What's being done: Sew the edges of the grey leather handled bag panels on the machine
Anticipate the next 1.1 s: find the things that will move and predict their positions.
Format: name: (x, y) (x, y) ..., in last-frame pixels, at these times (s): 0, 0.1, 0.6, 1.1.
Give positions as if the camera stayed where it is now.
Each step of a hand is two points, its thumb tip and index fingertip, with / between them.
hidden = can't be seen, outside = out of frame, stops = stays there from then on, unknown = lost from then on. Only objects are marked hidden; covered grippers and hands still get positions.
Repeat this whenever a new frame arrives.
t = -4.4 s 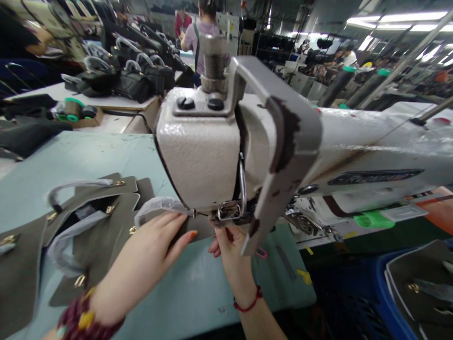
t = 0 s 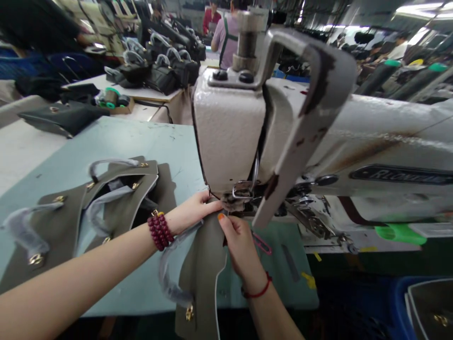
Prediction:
grey leather bag panel with wrapped handle: (202, 272) (209, 278) (215, 275) (219, 274)
left hand: (228, 206)/(227, 203) (229, 206)/(228, 205) (212, 248)/(209, 224) (222, 241)/(220, 225)
right hand: (221, 216)/(225, 234) (222, 216)/(226, 233) (223, 251)/(222, 268) (225, 260)/(229, 284)

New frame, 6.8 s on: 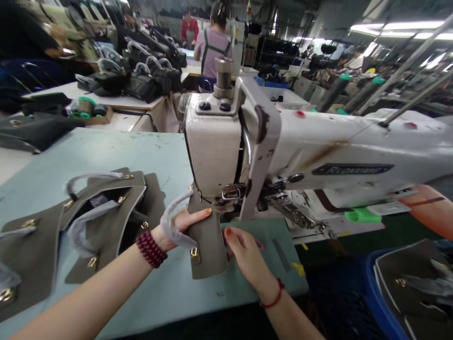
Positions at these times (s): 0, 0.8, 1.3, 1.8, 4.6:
grey leather bag panel with wrapped handle: (207, 234) (204, 230) (205, 228) (205, 228) (196, 225)
right hand: (229, 226)/(220, 238) (216, 218)/(216, 236) (216, 215)/(219, 233) (215, 215)/(219, 233) (218, 221)/(215, 239)

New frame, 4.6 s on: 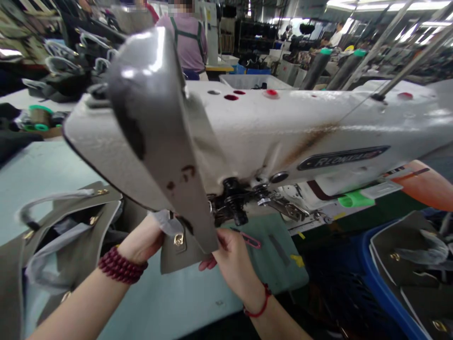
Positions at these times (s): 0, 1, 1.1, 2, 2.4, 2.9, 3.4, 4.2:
grey leather bag panel with wrapped handle: (178, 241) (186, 235) (185, 233) (171, 219) (168, 216) (163, 218) (163, 237) (138, 244)
right hand: (203, 231)/(203, 252) (205, 246)/(206, 266) (205, 244)/(205, 263) (203, 248)/(198, 262) (201, 261)/(196, 273) (200, 262)/(197, 276) (199, 264)/(195, 275) (201, 226)/(197, 244)

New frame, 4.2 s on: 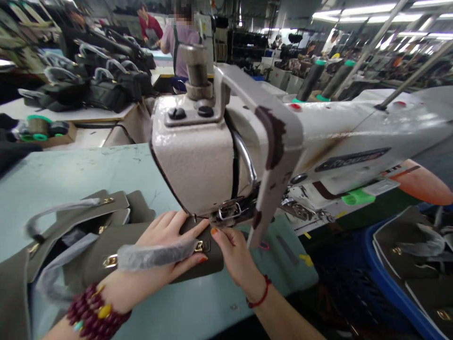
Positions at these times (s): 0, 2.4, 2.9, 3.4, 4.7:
grey leather bag panel with wrapped handle: (156, 250) (168, 245) (161, 226) (155, 236) (150, 268)
right hand: (214, 231)/(211, 248) (220, 225)/(211, 245) (218, 221)/(208, 238) (219, 241)/(210, 260) (209, 271)/(202, 294)

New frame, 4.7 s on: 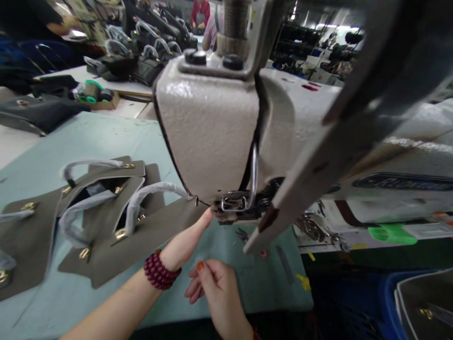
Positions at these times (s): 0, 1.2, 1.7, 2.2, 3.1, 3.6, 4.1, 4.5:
grey leather bag panel with wrapped handle: (147, 236) (173, 263) (201, 281) (204, 272) (208, 275) (166, 291) (188, 294) (204, 285)
pink thread snips: (255, 246) (255, 246) (255, 246) (255, 246) (255, 246) (255, 246) (244, 240) (240, 249)
right hand: (200, 258)/(188, 277) (209, 217)/(208, 240) (218, 222)/(226, 241) (219, 246)/(233, 267) (374, 294)/(357, 270) (331, 271)/(322, 255) (250, 243)/(244, 235) (242, 246)/(235, 243)

